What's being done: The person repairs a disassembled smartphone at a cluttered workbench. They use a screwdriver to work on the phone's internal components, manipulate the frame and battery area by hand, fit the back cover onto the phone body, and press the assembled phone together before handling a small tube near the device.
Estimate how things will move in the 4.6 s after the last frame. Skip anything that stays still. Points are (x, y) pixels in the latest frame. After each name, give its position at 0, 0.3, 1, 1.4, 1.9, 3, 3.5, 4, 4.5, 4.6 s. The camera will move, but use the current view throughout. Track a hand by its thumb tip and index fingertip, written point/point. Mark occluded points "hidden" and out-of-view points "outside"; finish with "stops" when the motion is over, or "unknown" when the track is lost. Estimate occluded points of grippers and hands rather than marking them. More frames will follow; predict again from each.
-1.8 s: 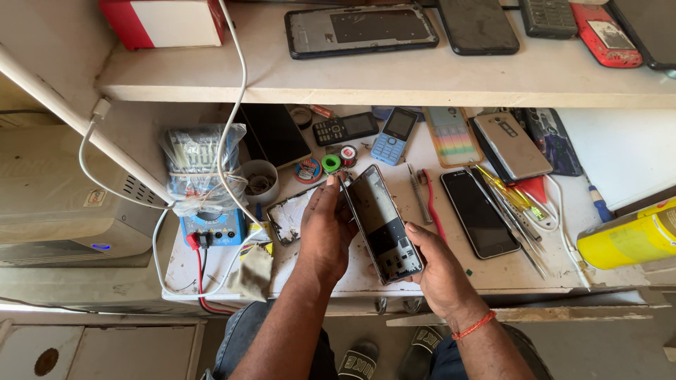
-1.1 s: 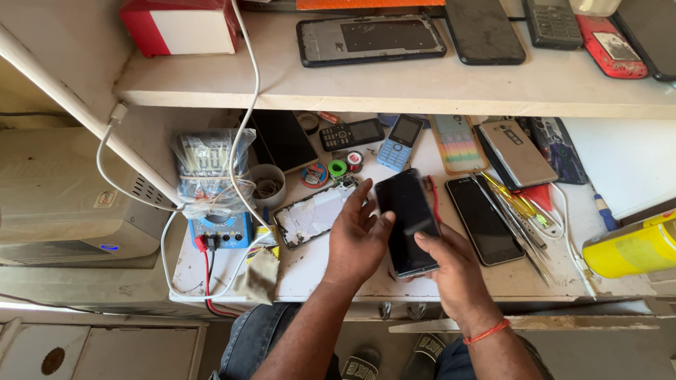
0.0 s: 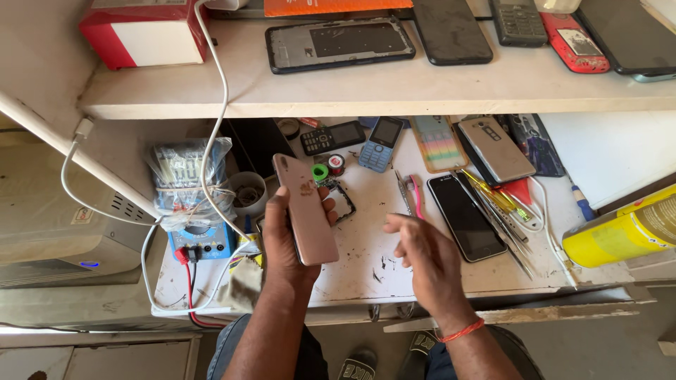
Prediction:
smartphone with rose-gold back and loose black screen: (305, 209) (291, 207) (314, 204) (397, 214) (424, 227) (383, 238) (390, 229) stops
small blue tube cap: (247, 224) (247, 224) (247, 224) (247, 224) (247, 224) (247, 224) (247, 224) (247, 224) (255, 215) (256, 213)
left hand: (283, 191)/(312, 183) (258, 189)/(300, 173) (279, 184)/(328, 178) (396, 227)/(386, 205) (402, 231)/(397, 203) (360, 216)/(357, 210) (396, 238)/(377, 218) (364, 234)/(353, 217) (286, 262)/(250, 230) (283, 258)/(252, 232)
right hand: (403, 230)/(391, 219) (414, 222)/(407, 219) (446, 212)/(437, 213) (413, 229)/(409, 216) (452, 216)/(443, 211) (393, 236)/(389, 219) (409, 234)/(410, 218) (404, 234)/(408, 227) (399, 232)/(401, 226) (400, 234)/(402, 226)

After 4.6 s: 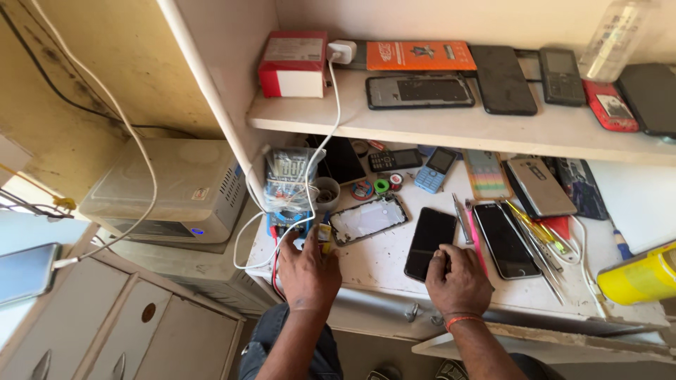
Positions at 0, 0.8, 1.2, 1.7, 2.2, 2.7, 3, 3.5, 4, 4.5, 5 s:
small yellow glue tube: (323, 236) (334, 219) (406, 245) (438, 270) (436, 268) (442, 272) (444, 275) (445, 274) (451, 275) (467, 280) (462, 292)
small blue tube cap: (326, 212) (335, 203) (393, 234) hidden hidden hidden hidden hidden hidden (449, 283) (442, 293)
left hand: (336, 255)/(314, 228) (348, 221)/(334, 222) (416, 246)/(417, 252) (442, 272)/(445, 276) (436, 270)/(438, 282) (443, 271)/(445, 273) (446, 272)/(443, 285) (445, 273)/(441, 278) (450, 278)/(438, 269) (447, 283)/(444, 280) (442, 289)/(435, 279)
right hand: (441, 253)/(443, 247) (434, 258)/(441, 252) (430, 283)/(439, 252) (441, 293)/(452, 265) (444, 286)/(449, 263) (445, 290)/(453, 269) (448, 297)/(452, 277) (446, 289)/(447, 266) (453, 283)/(449, 267) (475, 279)/(463, 274) (474, 286)/(459, 282)

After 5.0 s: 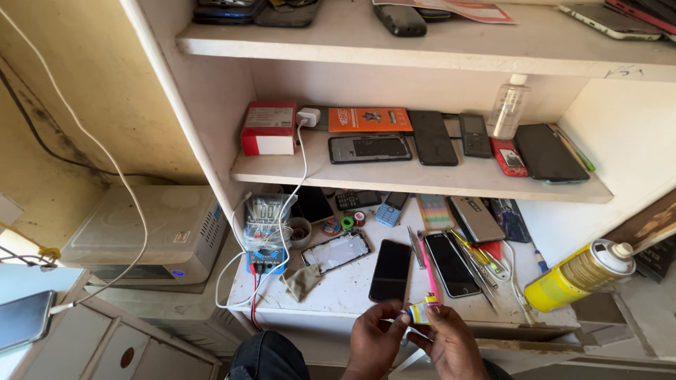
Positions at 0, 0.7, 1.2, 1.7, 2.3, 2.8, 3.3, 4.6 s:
small yellow glue tube: (421, 312) (445, 315) (454, 312) (450, 301) (431, 245) (425, 243) stops
small blue tube cap: (402, 313) (366, 287) (344, 271) stops
left hand: (405, 311)/(400, 303) (355, 275)/(348, 275) (408, 300)/(377, 267) (399, 289)/(375, 269) (390, 281)/(378, 272) (384, 290)/(369, 267) (379, 302)/(370, 272) (380, 308)/(369, 271)
right hand: (434, 307)/(422, 305) (458, 315)/(450, 312) (471, 312)/(459, 311) (463, 300)/(453, 300) (430, 243)/(427, 240) (423, 244)/(422, 236) stops

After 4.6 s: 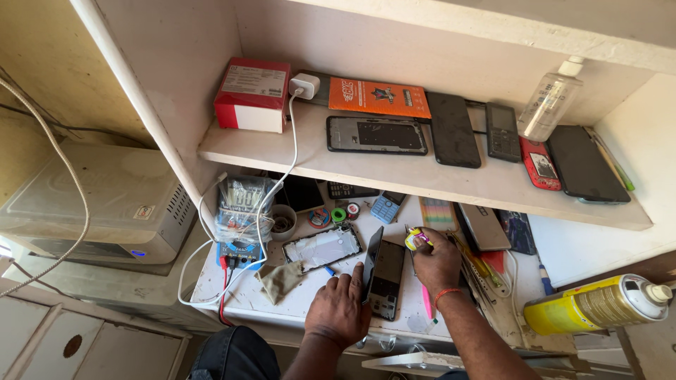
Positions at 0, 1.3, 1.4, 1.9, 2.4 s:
small yellow glue tube: (417, 241) (415, 245) (415, 246) (414, 249) (412, 254)
right hand: (419, 239)/(419, 230) (417, 244)/(417, 232) (417, 245)/(416, 232) (420, 249)/(417, 236) (419, 255)/(415, 241)

